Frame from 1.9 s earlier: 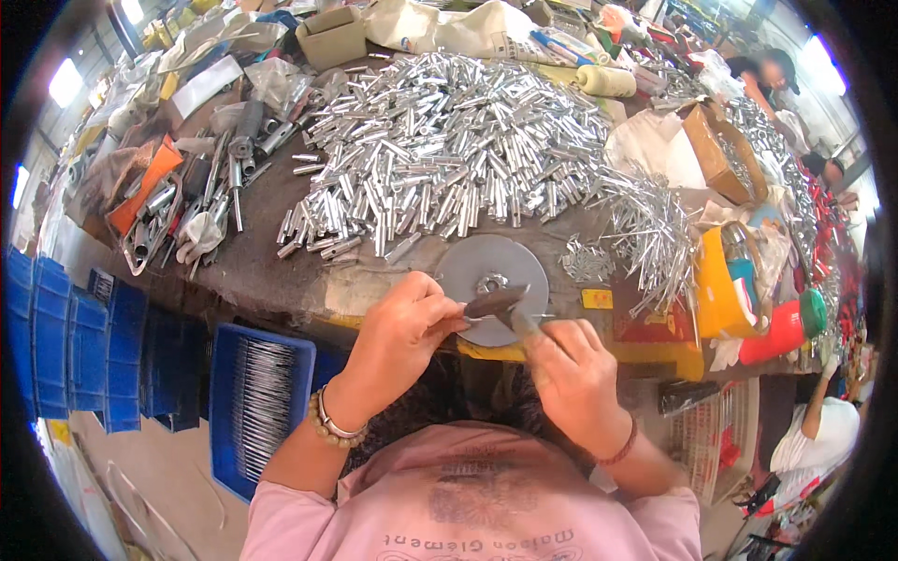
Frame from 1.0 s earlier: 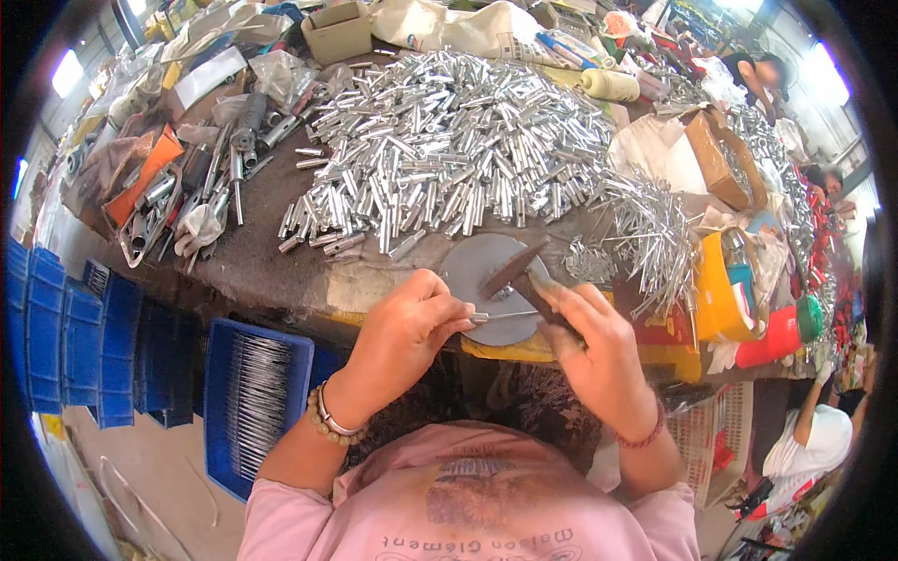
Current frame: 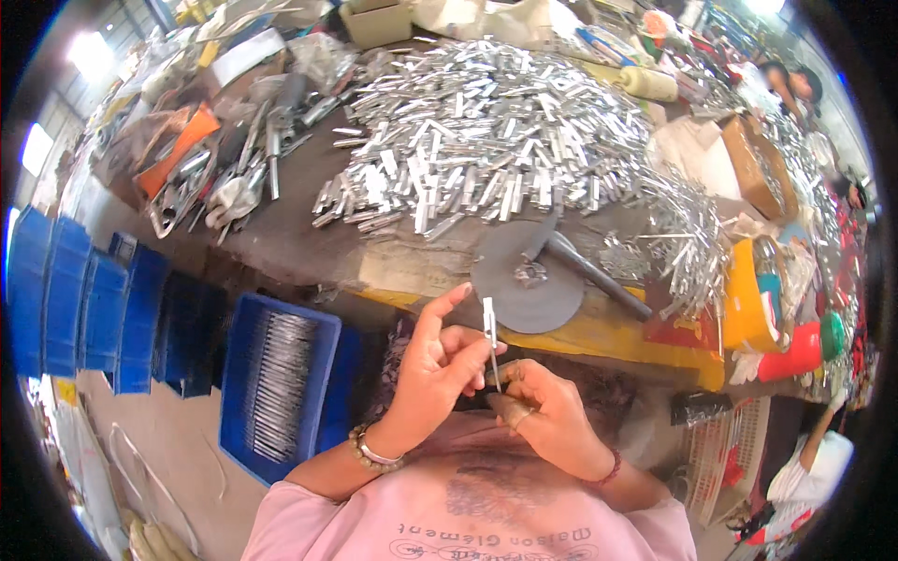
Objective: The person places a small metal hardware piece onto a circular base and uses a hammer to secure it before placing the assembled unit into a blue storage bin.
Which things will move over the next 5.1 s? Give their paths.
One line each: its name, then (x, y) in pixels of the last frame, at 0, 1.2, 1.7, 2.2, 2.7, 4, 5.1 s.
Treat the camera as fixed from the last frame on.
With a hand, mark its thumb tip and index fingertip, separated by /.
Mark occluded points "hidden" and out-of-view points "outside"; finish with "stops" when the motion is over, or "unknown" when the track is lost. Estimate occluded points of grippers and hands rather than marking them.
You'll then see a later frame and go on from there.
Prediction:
metal tube and rod assembly: (492, 337) (265, 413) hidden hidden hidden hidden hidden
thin metal rod: hidden hidden hidden hidden (657, 307) (537, 310) (542, 312)
left hand: (486, 344)/(463, 288) (263, 409)/(253, 409) (303, 274)/(294, 262) (405, 216)/(398, 173) (483, 300)/(485, 281) (497, 311)/(497, 295) (486, 310)/(491, 298)
right hand: (493, 402)/(494, 381) (503, 374)/(499, 346) (491, 393)/(479, 366) (593, 378)/(595, 361) (675, 316)/(676, 310) (559, 318)/(561, 313) (636, 295)/(638, 288)

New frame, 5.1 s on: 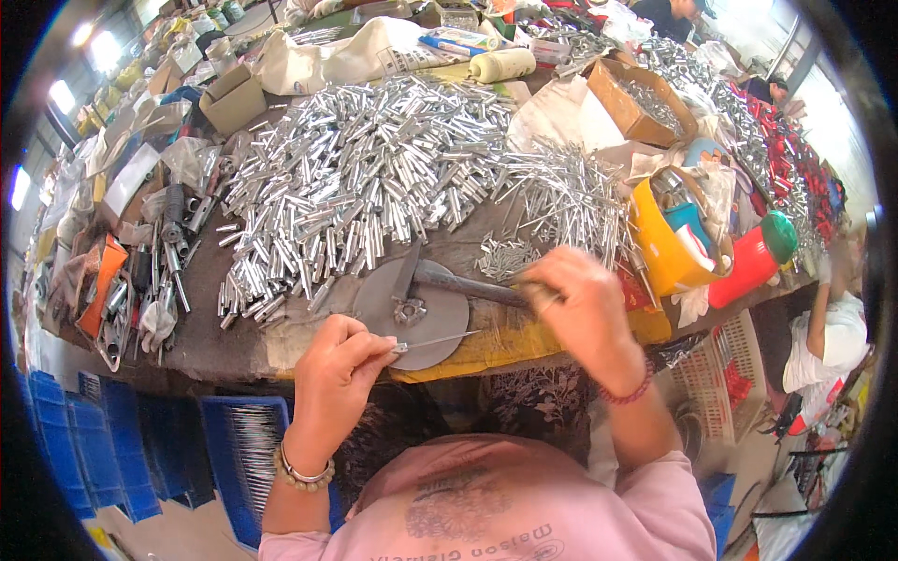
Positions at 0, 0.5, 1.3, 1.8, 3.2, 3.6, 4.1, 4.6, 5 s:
hammer: (457, 283) (457, 283) (457, 283) (457, 283) (448, 283) (435, 326) (444, 317) (453, 302) (453, 302)
thin metal rod: (439, 339) (444, 338) (422, 342) (437, 341) (444, 336) (441, 336) (436, 336) (433, 372) (432, 393)
left hand: (386, 357)/(384, 345) (392, 355)/(387, 342) (393, 351)/(388, 345) (397, 352)/(392, 344) (394, 352)/(391, 340) (394, 352)/(392, 339) (392, 354)/(392, 342) (394, 361)/(391, 341) (377, 378)/(354, 339)
right hand: (531, 287)/(529, 280) (548, 272)/(544, 265) (421, 337)/(389, 306) (424, 335)/(397, 295) (495, 300)/(474, 265) (500, 357)/(469, 337) (489, 346)/(464, 316) (468, 382)/(463, 370) (438, 425)/(430, 407)

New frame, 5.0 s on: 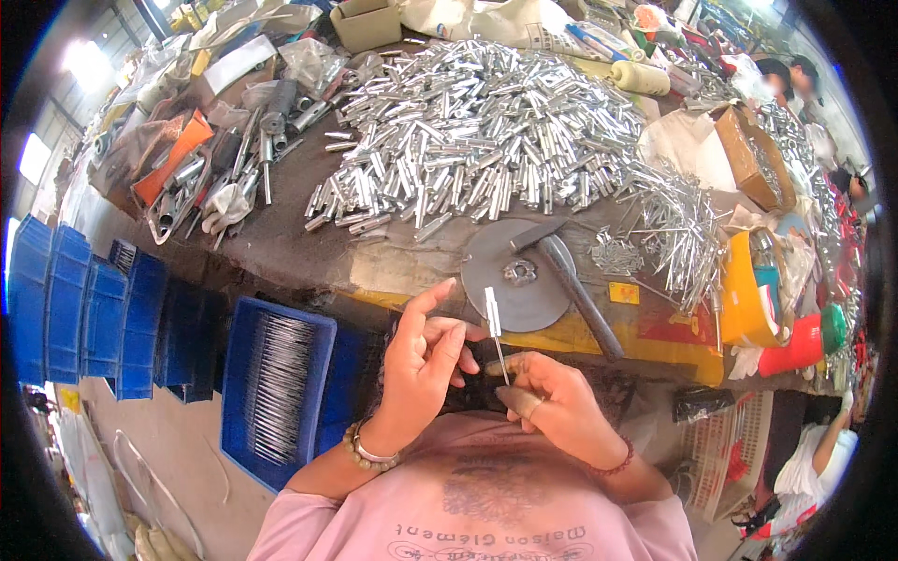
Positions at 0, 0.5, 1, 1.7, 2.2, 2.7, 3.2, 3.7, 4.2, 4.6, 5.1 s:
short metal tube: (492, 311) (438, 306) (253, 417) (258, 411) hidden hidden hidden hidden hidden hidden hidden
thin metal rod: (502, 360) (451, 370) (272, 430) hidden hidden hidden hidden hidden hidden hidden hidden
short metal tube: hidden hidden hidden hidden hidden (425, 220) (486, 296) (490, 297) (492, 299) (485, 304) (485, 304)
thin metal rod: hidden hidden hidden hidden hidden hidden (596, 289) (518, 305) (515, 302) (502, 307) (529, 312)
left hand: (458, 328)/(445, 283) (441, 332)/(413, 288) (260, 420)/(246, 417) (255, 411)/(248, 416) (362, 265)/(355, 248) (424, 233)/(431, 203) (472, 299)/(477, 281) (476, 303)/(479, 285) (478, 305)/(481, 290) (468, 309)/(475, 295) (470, 309)/(477, 294)
right hand: (499, 395)/(495, 374) (481, 402)/(471, 369) (483, 378)/(482, 362) (495, 373)/(489, 365) (487, 401)/(471, 379) (641, 315)/(644, 302) (611, 313)/(609, 298) (546, 327)/(545, 321) (542, 314)/(541, 311) (529, 317)/(523, 311) (626, 286)/(628, 280)

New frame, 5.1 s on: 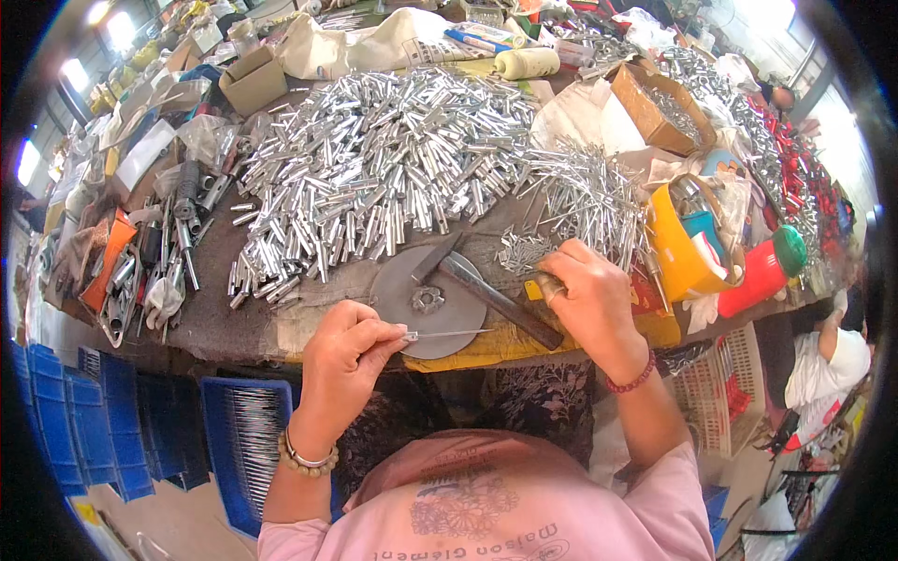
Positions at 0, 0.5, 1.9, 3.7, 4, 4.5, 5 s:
hammer: (481, 288) (481, 288) (481, 288) (440, 330) (468, 309) (487, 320) (464, 285)
thin metal rod: (452, 332) (455, 333) hidden (468, 310) (446, 320) (439, 324) (458, 322)
right hand: (548, 278)/(548, 272) (548, 275)/(548, 263) (431, 330)/(410, 314) (502, 361)/(478, 347) (515, 356)/(485, 322) (517, 363)/(490, 334) (502, 327)/(483, 286)

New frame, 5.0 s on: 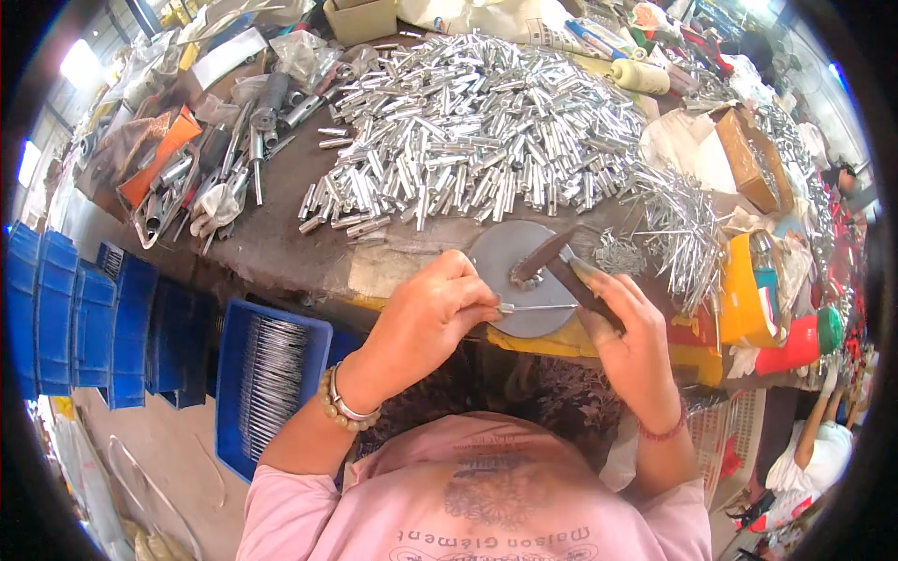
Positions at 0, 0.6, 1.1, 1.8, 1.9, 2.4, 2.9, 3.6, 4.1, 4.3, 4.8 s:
short metal tube: (504, 307) (498, 314) (446, 318) (252, 433) (254, 435) hidden hidden hidden hidden hidden hidden
thin metal rod: (546, 307) (511, 363) (463, 374) (270, 444) (272, 446) hidden hidden hidden hidden hidden hidden
short metal tube: hidden hidden hidden hidden hidden hidden (404, 209) (484, 281) (492, 299) stops
thin metal rod: hidden hidden hidden hidden hidden hidden hidden hidden (655, 248) (565, 304) (523, 305)
left hand: (489, 315)/(490, 300) (474, 334)/(473, 294) (449, 350)/(415, 297) (249, 430)/(239, 429) (250, 432)/(242, 431) (220, 401)/(219, 402) (416, 225)/(404, 191) (471, 291)/(472, 277) (489, 310)/(488, 294) (490, 307)/(491, 294) (484, 311)/(485, 296)
right hand: (584, 323)/(580, 278) (516, 399)/(513, 377) (483, 412)/(472, 375) (481, 389)/(475, 366) (481, 389)/(473, 366) (502, 389)/(482, 367) (499, 401)/(488, 369) (676, 253)/(675, 242) (664, 266)/(659, 243) (566, 320)/(573, 295) (557, 323)/(556, 315)

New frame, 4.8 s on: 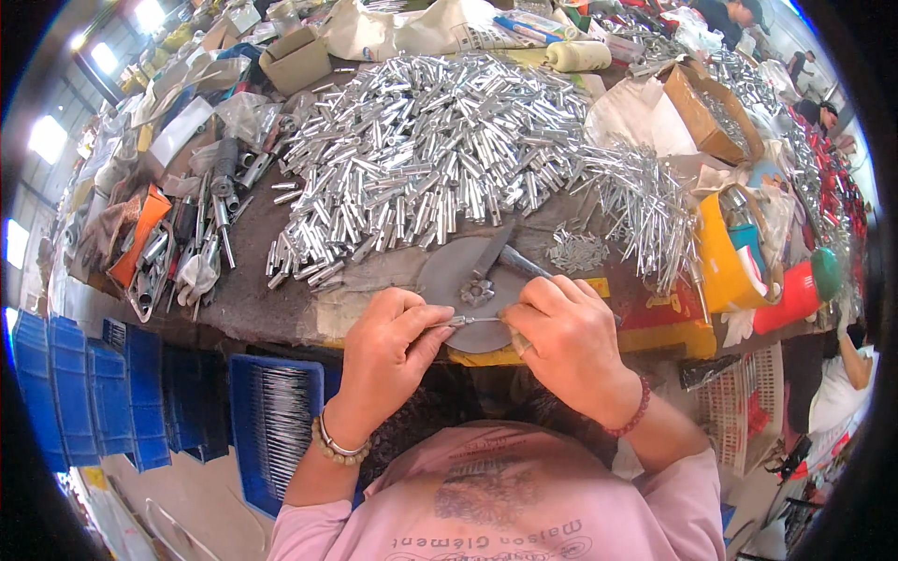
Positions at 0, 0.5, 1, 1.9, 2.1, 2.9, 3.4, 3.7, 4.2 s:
thin metal rod: (483, 320) (485, 320) (477, 325) (501, 325) (501, 325) (504, 323) (493, 321) (477, 324) (504, 321)
right hand: (521, 330)/(517, 324) (522, 322)/(516, 320) (496, 331)/(494, 325) (612, 271)/(613, 266) (616, 277)/(614, 267) (603, 274)/(602, 266) (483, 316)/(485, 309) (481, 316)/(481, 311) (552, 289)/(536, 257)

